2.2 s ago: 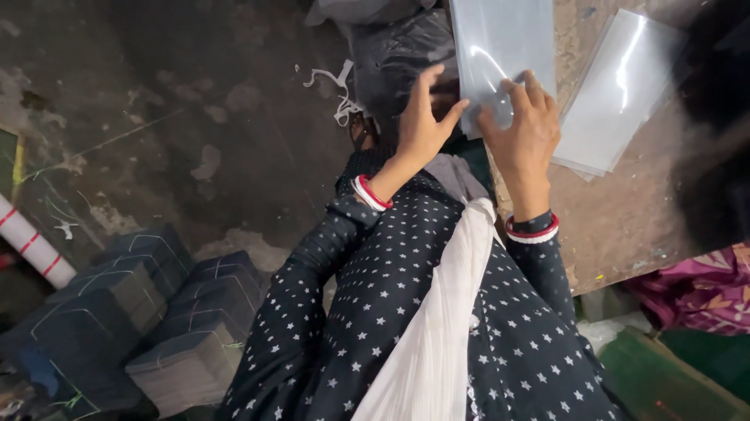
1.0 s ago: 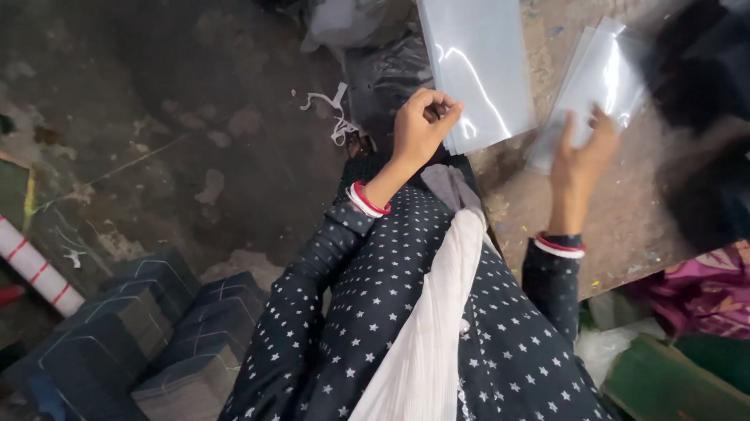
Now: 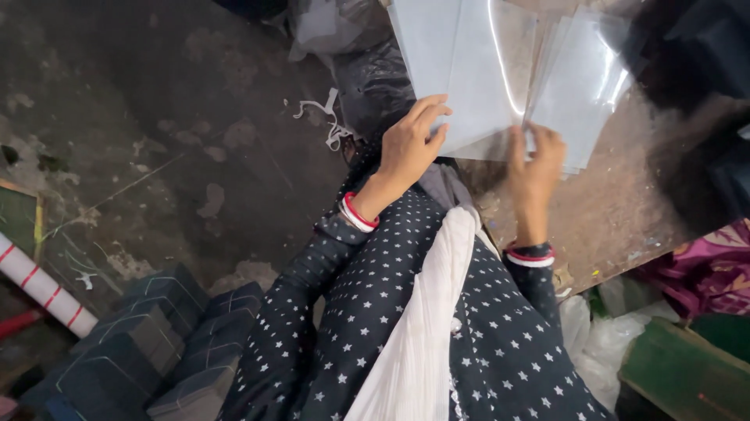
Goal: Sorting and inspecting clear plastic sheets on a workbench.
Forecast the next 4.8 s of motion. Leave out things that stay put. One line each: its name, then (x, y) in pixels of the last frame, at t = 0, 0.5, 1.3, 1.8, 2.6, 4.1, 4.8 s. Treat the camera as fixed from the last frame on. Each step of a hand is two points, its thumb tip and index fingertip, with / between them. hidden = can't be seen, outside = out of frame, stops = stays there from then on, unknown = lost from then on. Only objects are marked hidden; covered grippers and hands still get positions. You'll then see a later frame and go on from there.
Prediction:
clear plastic sheet: (492, 77) (588, 94) (590, 95) (590, 95) hidden hidden hidden
clear plastic sheet: hidden (465, 63) (495, 70) (474, 63) (587, 82) hidden hidden
clear plastic sheet: hidden hidden hidden hidden (457, 62) (584, 89) (571, 124)
left hand: (448, 128)/(449, 113) (444, 125)/(432, 92) (443, 118)/(435, 87) (452, 116)/(450, 98) (441, 114)/(446, 106) (423, 114)/(414, 90) (537, 136)/(541, 130)
right hand: (521, 131)/(535, 124) (615, 132)/(632, 120) (542, 108)/(545, 100) (457, 126)/(467, 110) (619, 126)/(619, 123) (602, 126)/(613, 114) (605, 143)/(622, 128)

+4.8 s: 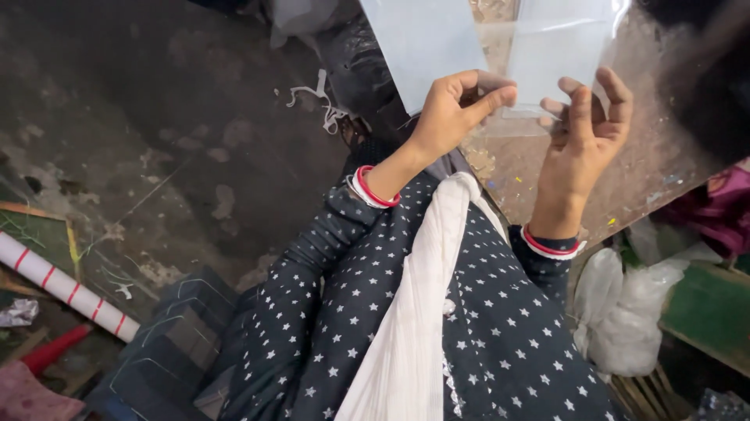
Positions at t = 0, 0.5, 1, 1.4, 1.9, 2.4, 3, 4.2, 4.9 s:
clear plastic sheet: (543, 76) (543, 74) (562, 52) (564, 30) stops
clear plastic sheet: (424, 30) (424, 30) (424, 30) (424, 30) (417, 21) stops
left hand: (507, 95)/(512, 88) (503, 102)/(494, 108) (491, 106)/(487, 108) (407, 89)/(413, 83) (352, 71)/(346, 56) (335, 26)/(333, 14) (400, 83)/(405, 73) (410, 86)/(407, 74) (406, 90)/(406, 73)
right hand: (584, 92)/(602, 71) (588, 80)/(607, 60) (642, 32)/(669, 5) (604, 91)/(626, 76) (457, 69)/(482, 44) (472, 58)/(483, 50) (421, 88)/(431, 76) (477, 70)/(489, 41) (412, 96)/(434, 74)

